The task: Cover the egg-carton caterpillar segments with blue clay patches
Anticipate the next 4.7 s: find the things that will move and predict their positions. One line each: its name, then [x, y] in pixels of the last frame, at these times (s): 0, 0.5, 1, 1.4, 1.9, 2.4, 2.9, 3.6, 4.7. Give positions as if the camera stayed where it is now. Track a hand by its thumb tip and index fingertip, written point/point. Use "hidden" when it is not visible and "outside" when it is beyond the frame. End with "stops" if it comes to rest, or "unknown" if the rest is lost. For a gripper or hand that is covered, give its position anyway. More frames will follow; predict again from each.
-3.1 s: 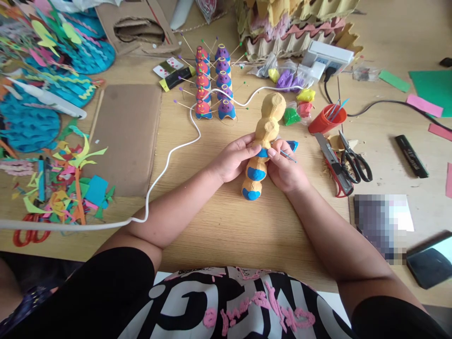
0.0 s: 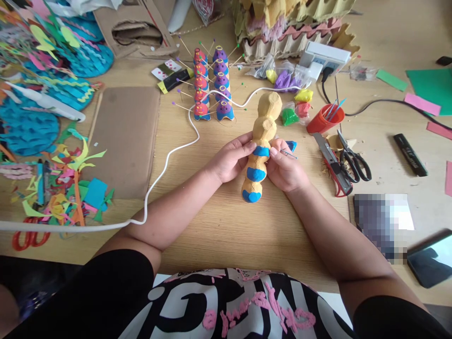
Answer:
left hand: [259, 141]/[265, 131] [259, 142]/[268, 132] [263, 145]/[265, 127] [263, 145]/[265, 125] [263, 144]/[264, 125] [261, 140]/[264, 121] [264, 142]/[267, 124] [262, 142]/[267, 130] [266, 148]/[265, 126]
right hand: [272, 147]/[277, 153] [269, 149]/[277, 152] [267, 150]/[279, 152] [266, 150]/[279, 153] [271, 148]/[278, 151] [272, 145]/[279, 151] [270, 148]/[276, 151] [261, 152]/[276, 152] [267, 148]/[276, 153]

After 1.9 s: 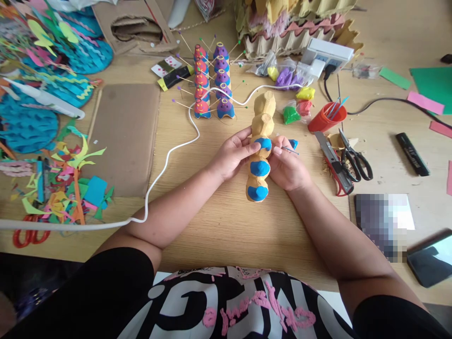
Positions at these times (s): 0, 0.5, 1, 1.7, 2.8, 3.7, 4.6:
left hand: [264, 142]/[265, 123] [262, 138]/[265, 120] [265, 140]/[268, 122] [263, 140]/[268, 128] [267, 146]/[266, 124] [269, 150]/[269, 127] [264, 144]/[267, 117]
right hand: [272, 146]/[279, 149] [274, 144]/[280, 150] [271, 146]/[277, 149] [262, 150]/[277, 151] [268, 147]/[277, 152] [267, 149]/[278, 153] [271, 145]/[280, 152]

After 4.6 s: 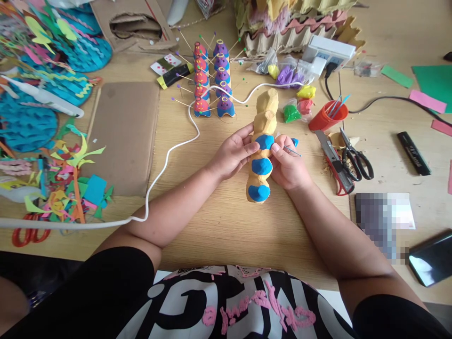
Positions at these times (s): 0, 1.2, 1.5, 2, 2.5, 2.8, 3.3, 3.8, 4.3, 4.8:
left hand: [264, 142]/[267, 116] [264, 140]/[262, 123] [263, 140]/[263, 126] [261, 137]/[261, 121] [260, 131]/[262, 116] [260, 132]/[263, 119] [260, 136]/[265, 126] [262, 137]/[266, 123] [262, 141]/[267, 128] [261, 137]/[265, 122]
right hand: [272, 143]/[281, 151] [266, 148]/[277, 149] [263, 149]/[278, 151] [268, 146]/[277, 151] [273, 143]/[281, 148] [271, 145]/[281, 149] [272, 144]/[283, 150] [275, 142]/[282, 151] stops

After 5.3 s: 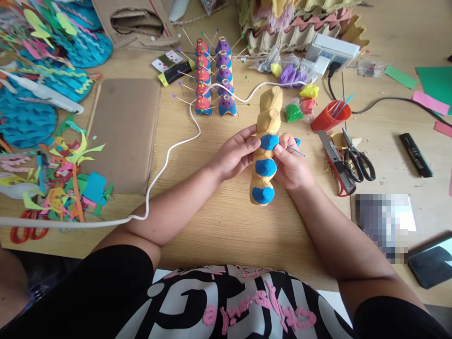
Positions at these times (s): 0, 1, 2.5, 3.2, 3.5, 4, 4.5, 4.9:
left hand: [263, 135]/[267, 119] [263, 137]/[265, 120] [260, 135]/[260, 121] [260, 131]/[261, 127] [261, 132]/[262, 128] [261, 132]/[262, 129] [263, 131]/[263, 126] [261, 130]/[266, 123]
right hand: [275, 145]/[284, 149] [278, 145]/[284, 150] [271, 149]/[281, 150] [275, 146]/[282, 149] [267, 149]/[280, 149] [270, 147]/[280, 151] [275, 143]/[281, 149] [277, 138]/[282, 147]

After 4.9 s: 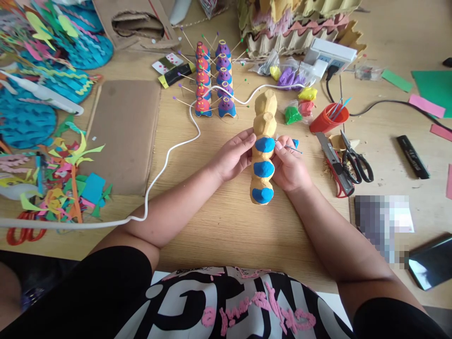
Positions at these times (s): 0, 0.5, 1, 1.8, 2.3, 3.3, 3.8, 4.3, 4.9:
left hand: [260, 132]/[265, 125] [268, 148]/[262, 114] [267, 149]/[263, 115] [263, 145]/[260, 116] [263, 143]/[265, 124] [259, 143]/[263, 130] [264, 147]/[265, 133] [263, 143]/[265, 133] [268, 147]/[270, 134]
right hand: [275, 140]/[281, 148] [275, 140]/[281, 147] [276, 140]/[281, 148] [277, 141]/[281, 148] [279, 141]/[281, 148] [275, 145]/[279, 150] [274, 147]/[279, 151] [272, 148]/[275, 149] [265, 151]/[276, 150]

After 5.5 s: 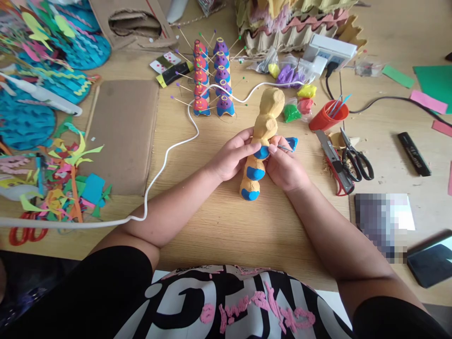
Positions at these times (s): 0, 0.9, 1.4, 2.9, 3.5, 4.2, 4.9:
right hand: [270, 142]/[275, 148] [262, 149]/[273, 150] [263, 148]/[274, 151] [269, 143]/[276, 150] [271, 143]/[276, 150] [268, 147]/[277, 150] [271, 148]/[278, 149]

